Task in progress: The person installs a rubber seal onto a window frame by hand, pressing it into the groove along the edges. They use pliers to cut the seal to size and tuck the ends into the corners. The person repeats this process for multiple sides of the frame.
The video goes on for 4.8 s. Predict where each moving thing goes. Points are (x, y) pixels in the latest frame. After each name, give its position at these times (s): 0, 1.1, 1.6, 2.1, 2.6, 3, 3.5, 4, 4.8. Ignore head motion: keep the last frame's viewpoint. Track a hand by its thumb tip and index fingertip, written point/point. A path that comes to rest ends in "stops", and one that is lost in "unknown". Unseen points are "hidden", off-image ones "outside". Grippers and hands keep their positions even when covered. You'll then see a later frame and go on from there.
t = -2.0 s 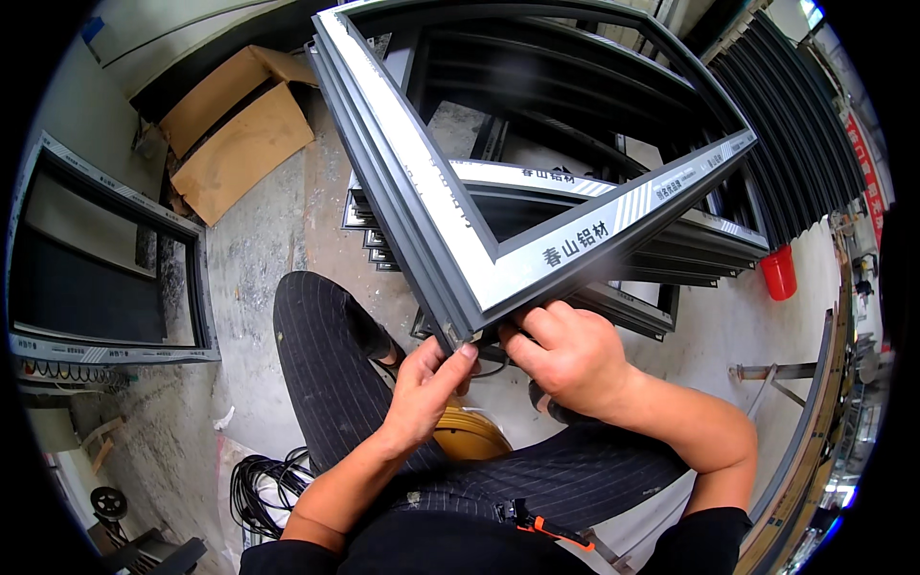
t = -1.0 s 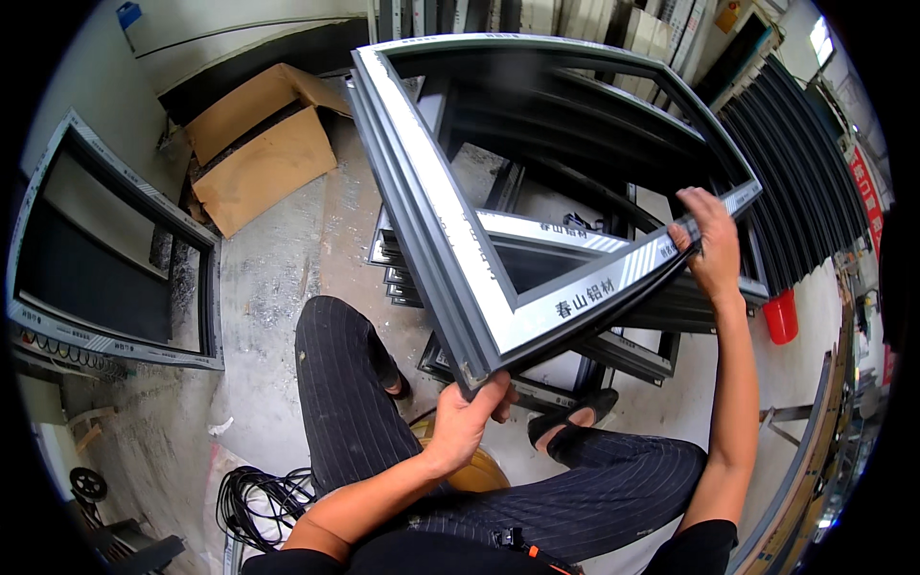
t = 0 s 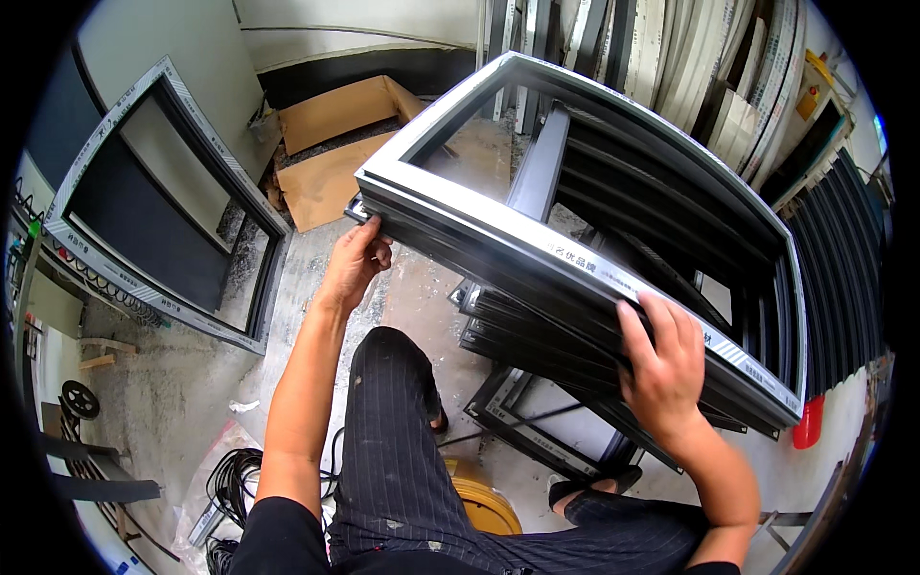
aluminium window frame: (589, 223) (617, 219) (612, 223) (613, 222) (617, 225) (618, 222) (616, 225) (614, 220) (632, 222)
black rubber seal strip: (532, 309) (641, 349) (635, 475) (650, 469) (661, 466) (662, 462) (666, 464) (661, 463) (669, 464)
left hand: (372, 217)/(381, 238) (396, 219)/(399, 237) (410, 234)/(416, 253) (447, 247)/(457, 275) (504, 277)/(514, 313) (569, 313)/(573, 344) (546, 300)/(555, 330) (499, 276)/(501, 314) (581, 331)/(585, 369)
right hand: (637, 347)/(630, 307) (766, 416)/(772, 397) (768, 415)/(772, 414) (775, 411)/(768, 411) (770, 412)/(762, 415) (763, 410)/(755, 414) (763, 415)/(756, 418) (756, 415)/(750, 418) (746, 410)/(745, 411)

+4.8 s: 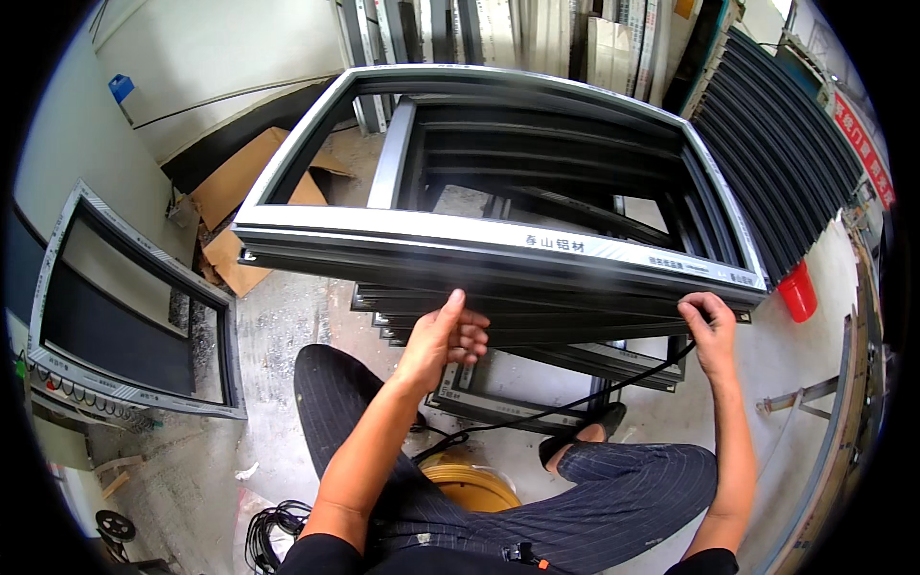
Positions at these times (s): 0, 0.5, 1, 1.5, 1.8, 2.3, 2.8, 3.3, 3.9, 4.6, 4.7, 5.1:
aluminium window frame: (503, 175) (517, 176) (523, 176) (516, 175) (516, 174) (501, 189) (515, 211) (515, 211) (515, 211) (524, 218) (522, 217) (534, 217)
black rubber seal strip: (611, 388) (626, 388) (627, 387) (628, 379) (620, 361) (573, 398) (545, 431) (690, 411) (675, 413) (669, 416) (671, 417) (664, 425)
left hand: (454, 291)/(482, 325) (463, 283)/(486, 304) (530, 291)/(546, 311) (404, 276)/(424, 296) (333, 270)/(345, 261) (333, 170)/(336, 163) (473, 410)/(476, 393) (532, 445)/(519, 440) (485, 359)/(493, 366) (425, 274)/(446, 304) (448, 288)/(468, 311) (509, 325)/(521, 350)
right hand: (685, 306)/(686, 307) (676, 316)/(679, 315) (668, 320)/(670, 318) (680, 324)/(683, 312) (686, 288)/(708, 251) (591, 336)/(610, 287) (594, 506)/(591, 505) (720, 428)/(732, 406) (704, 439)/(718, 426) (704, 438)/(713, 427) (702, 438)/(710, 427) (693, 444)/(699, 435)

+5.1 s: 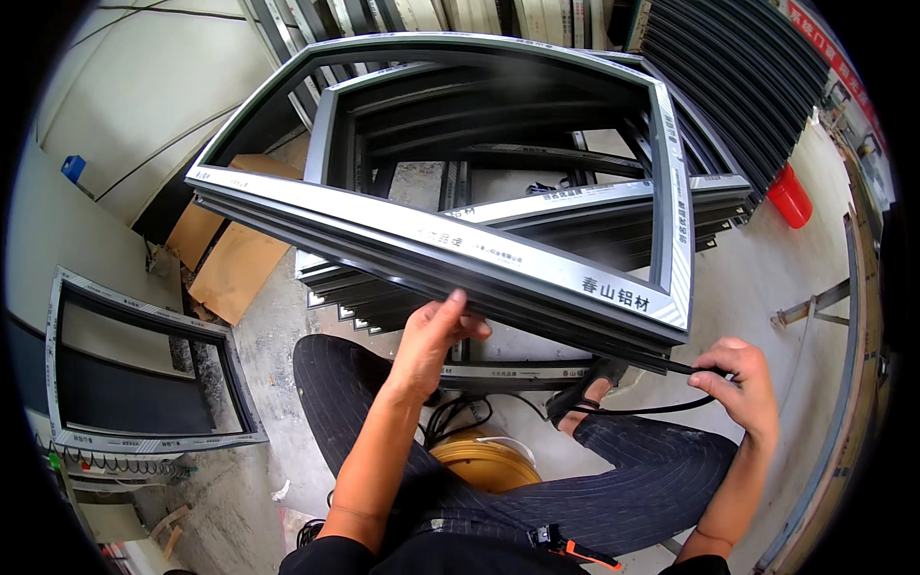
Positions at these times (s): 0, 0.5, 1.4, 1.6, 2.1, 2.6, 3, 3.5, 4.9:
aluminium window frame: (467, 172) (471, 171) (498, 171) (516, 167) (517, 164) (501, 164) (477, 168) (507, 158) (488, 181)
black rubber seal strip: (661, 364) (646, 366) (640, 362) (631, 363) (630, 365) (469, 411) (469, 411) (469, 411) (467, 390)
orange-handled cutting pliers: (572, 548) (572, 548) (572, 548) (572, 548) (572, 548) (572, 548) (572, 548) (572, 548) (559, 522)
left hand: (455, 290)/(479, 312) (530, 318)/(558, 337) (564, 332)/(576, 357) (560, 331)/(575, 357) (607, 345)/(620, 371) (321, 281)/(351, 262) (447, 249)/(462, 263) (374, 150)/(370, 144) (437, 400)/(455, 417)
right hand: (694, 383)/(699, 371) (686, 383)/(691, 371) (679, 380)/(683, 373) (674, 384)/(678, 377) (672, 385)/(674, 374) (702, 262)/(704, 254) (621, 310)/(647, 319) (460, 302)/(503, 315) (539, 526)/(536, 506)

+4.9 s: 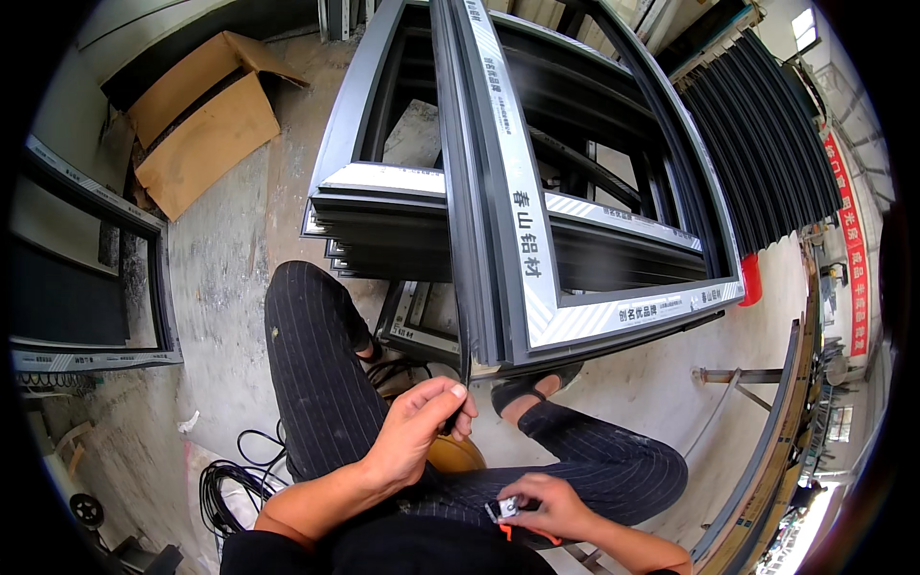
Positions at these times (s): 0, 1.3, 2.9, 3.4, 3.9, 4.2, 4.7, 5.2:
orange-handled cutting pliers: (517, 515) (528, 415) (518, 427) (555, 476) (516, 474) (517, 415) (506, 409) (507, 407)
left hand: (460, 388)/(471, 408) (470, 396)/(475, 408) (461, 388)/(470, 404) (463, 390)/(469, 405) (465, 390)/(472, 406) (453, 394)/(453, 410) (451, 400)/(444, 394) (450, 399)/(444, 393)
right hand: (507, 518)/(504, 499) (520, 442)/(532, 430) (504, 444)/(514, 437) (540, 519)/(513, 497) (507, 492)/(475, 463) (508, 449)/(508, 427) (498, 436)/(494, 393) (500, 434)/(495, 391)

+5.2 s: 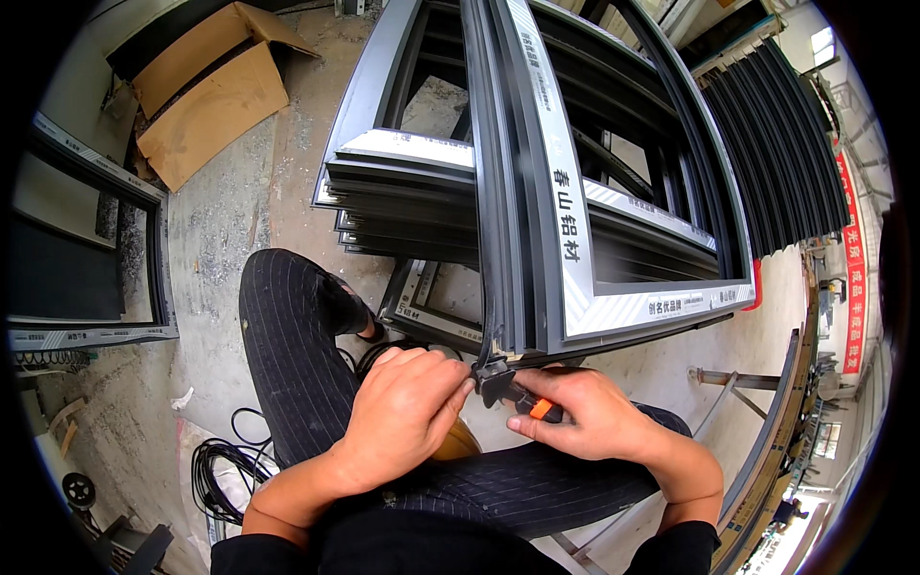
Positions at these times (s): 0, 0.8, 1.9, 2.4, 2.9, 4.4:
black rubber seal strip: (480, 362) (469, 361) (507, 394) (485, 393) (480, 398) (526, 358)
orange-handled cutting pliers: (523, 397) (548, 423) (509, 522) stops
left hand: (467, 387)/(461, 381) (463, 381)/(456, 380) (488, 381)/(484, 387) (489, 294)/(482, 315) (495, 342)/(468, 364) (504, 358)/(503, 366)
right hand: (517, 425)/(511, 379) (542, 453)/(550, 425) (517, 447)/(520, 417) (512, 457)/(488, 439) (504, 453)/(482, 437) (567, 378)/(562, 358)

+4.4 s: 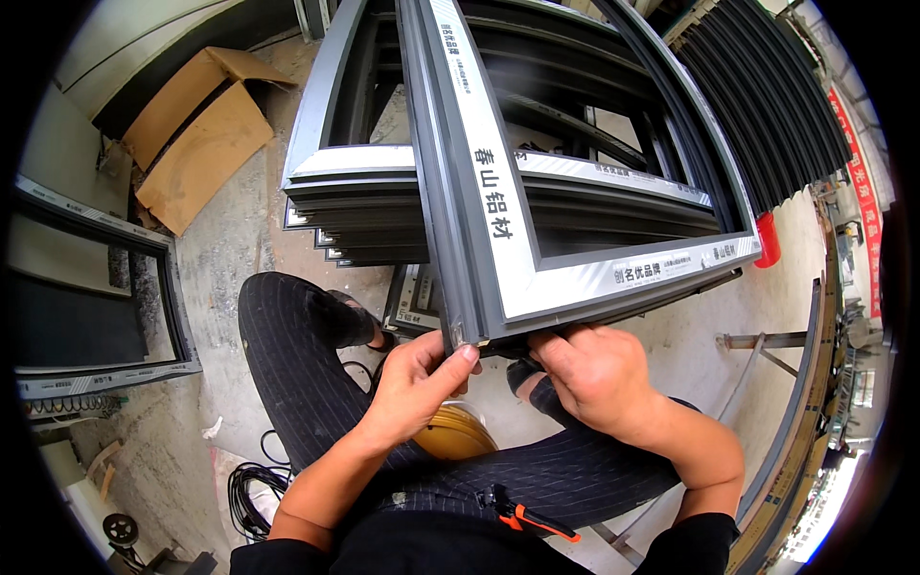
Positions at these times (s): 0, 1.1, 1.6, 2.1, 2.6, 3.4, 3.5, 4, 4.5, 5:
aluminium window frame: (572, 144) (574, 146) (578, 145) (578, 142) (586, 137) (591, 146) (599, 148) (614, 149) (601, 145) (601, 145)
black rubber seal strip: (500, 346) (504, 348) (507, 349) (510, 343) (503, 340) (540, 312) (546, 312) (543, 304) (560, 417) (505, 357)
left hand: (474, 348)/(480, 357) (480, 357)/(485, 362) (494, 356)/(496, 358) (500, 348)/(512, 349) (486, 341)/(503, 349) (277, 273)/(305, 312) (279, 272)/(307, 311) (278, 268)/(309, 304) (552, 428)/(563, 406) (482, 375)/(480, 373)
right hand: (550, 363)/(539, 342) (556, 367)/(539, 342) (553, 369)/(541, 343) (545, 371)/(537, 347) (530, 369)/(524, 347) (637, 326)/(644, 314) (636, 325)/(642, 314) (630, 324)/(634, 314) (577, 432)/(574, 416) (519, 479)/(519, 457)

